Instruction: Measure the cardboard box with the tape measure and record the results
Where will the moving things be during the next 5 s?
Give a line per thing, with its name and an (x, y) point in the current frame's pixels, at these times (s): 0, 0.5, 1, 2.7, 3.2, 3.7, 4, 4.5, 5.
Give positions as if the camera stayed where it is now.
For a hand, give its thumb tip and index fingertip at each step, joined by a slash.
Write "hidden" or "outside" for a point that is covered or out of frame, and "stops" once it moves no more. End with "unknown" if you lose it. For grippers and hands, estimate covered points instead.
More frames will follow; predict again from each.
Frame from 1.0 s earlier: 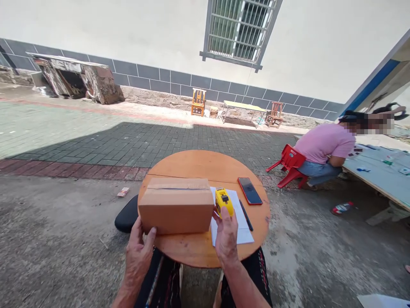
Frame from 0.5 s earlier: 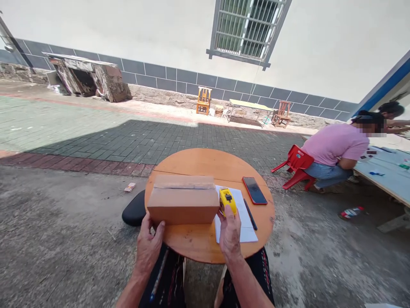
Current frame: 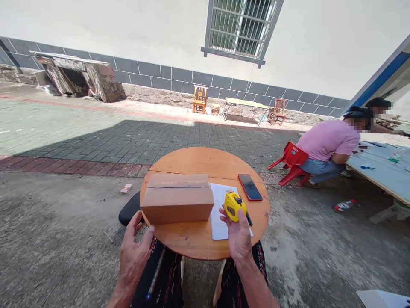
yellow tape measure: (234, 206) (223, 202) (231, 205) (243, 259) (243, 211) (226, 180) (219, 178) stops
left hand: (151, 224)/(140, 211) (151, 205)/(154, 197) unknown
right hand: (240, 208)/(231, 203) (226, 203)/(222, 196) (235, 206)/(227, 201) (249, 291)/(241, 250) (229, 235)/(235, 206) (222, 182)/(224, 177) (217, 175)/(220, 172) (218, 172)/(222, 169) (219, 175)/(223, 173)

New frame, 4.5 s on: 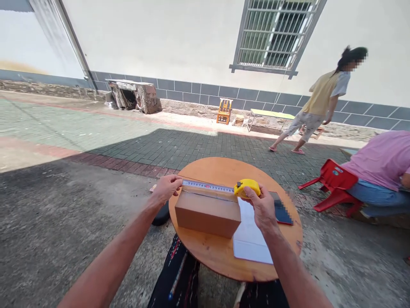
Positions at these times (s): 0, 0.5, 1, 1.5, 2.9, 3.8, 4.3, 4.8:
yellow tape measure: (247, 189) (248, 192) (249, 193) (251, 195) (242, 209) (248, 205) (252, 194) (253, 195)
smartphone in red case: (281, 210) (281, 210) (281, 210) (281, 210) (248, 198) (251, 210) stops
right hand: (245, 187)/(248, 183) (247, 189)/(250, 188) (248, 190)/(251, 188) (250, 194)/(252, 190) (251, 211)/(255, 205) (247, 212)/(247, 196) (250, 198)/(251, 191) (252, 199)/(253, 193)

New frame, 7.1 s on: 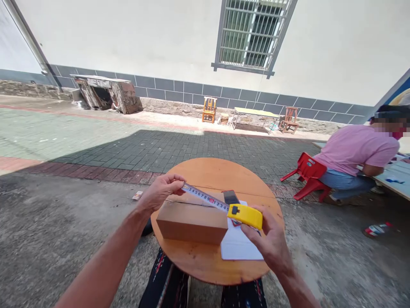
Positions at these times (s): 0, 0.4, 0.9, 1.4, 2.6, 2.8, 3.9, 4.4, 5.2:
brown cardboard box: (192, 217) (192, 217) (192, 217) (192, 217) (192, 217) (192, 217) (192, 217) (192, 217) (196, 188)
yellow tape measure: (245, 216) (225, 267) (211, 267) (207, 260) (205, 269) (204, 270) (207, 269) (215, 271) (242, 272)
left hand: (187, 182)/(185, 182) (214, 186)/(217, 190) (211, 192)/(209, 197) (211, 192)/(208, 197) (209, 192)/(212, 195) (210, 191)/(212, 195) (211, 191)/(211, 194) (209, 182)/(209, 187) (201, 173)/(200, 174)
right hand: (241, 223)/(245, 211) (219, 268)/(228, 245) (207, 265)/(213, 238) (199, 265)/(206, 245) (196, 293)/(209, 241) (197, 298)/(207, 244) (199, 302)/(203, 241) outside/(207, 241) (239, 290)/(228, 248)

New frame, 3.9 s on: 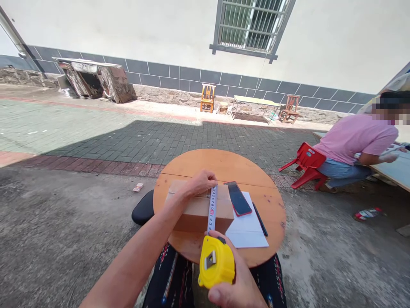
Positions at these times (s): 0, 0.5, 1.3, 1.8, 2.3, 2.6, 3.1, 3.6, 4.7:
brown cardboard box: (199, 210) (199, 210) (199, 181) (194, 190) (190, 187) (193, 189) stops
yellow tape measure: (217, 263) (222, 261) (245, 263) (221, 203) (204, 201) (206, 207) (202, 210) (203, 209) (223, 272)
left hand: (215, 184)/(215, 187) (213, 175)/(213, 180) (203, 166)/(202, 166) (187, 177)/(189, 171) (181, 191)/(182, 185) (180, 191)/(183, 186) (180, 190)/(183, 187) (180, 190)/(182, 186) (182, 216)/(181, 211)
right hand: (211, 298)/(210, 235) outside/(214, 234) (248, 280)/(234, 239) (216, 202)/(213, 196) (197, 199)/(196, 195) (196, 209)/(197, 205) (189, 214)/(195, 207) (189, 216)/(192, 206) (235, 303)/(211, 246)

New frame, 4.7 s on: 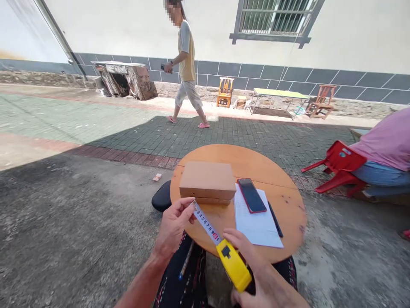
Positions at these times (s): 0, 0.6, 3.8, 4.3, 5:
yellow tape measure: (233, 264) (244, 227) (211, 179) stops
left hand: (195, 205)/(195, 201) (195, 228)/(198, 223) (188, 250)/(183, 236) unknown
right hand: (244, 294)/(222, 237) (249, 246)/(238, 211) (275, 206)/(270, 208) (280, 215)/(277, 217) (274, 210)/(269, 210)

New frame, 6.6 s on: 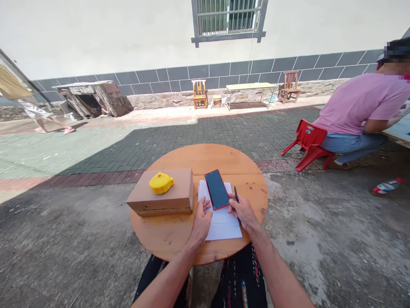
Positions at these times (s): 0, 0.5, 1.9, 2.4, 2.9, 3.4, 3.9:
smartphone in red case: (217, 189) (219, 189) (221, 168) stops
black pen: (238, 205) (240, 203) (256, 195) (245, 266) (242, 292) (267, 252) (236, 218)
left hand: (211, 210)/(206, 197) (209, 220)/(214, 207) (214, 224)/(217, 213) (221, 244)/(223, 234) (219, 259)/(218, 266) (212, 238)/(220, 237) (206, 228)/(215, 226)
right hand: (229, 201)/(226, 196) (230, 199)/(227, 196) (248, 182)/(243, 187) (235, 248)/(230, 260) (234, 275)/(230, 247) (247, 239)/(245, 239) (221, 213)/(220, 213)

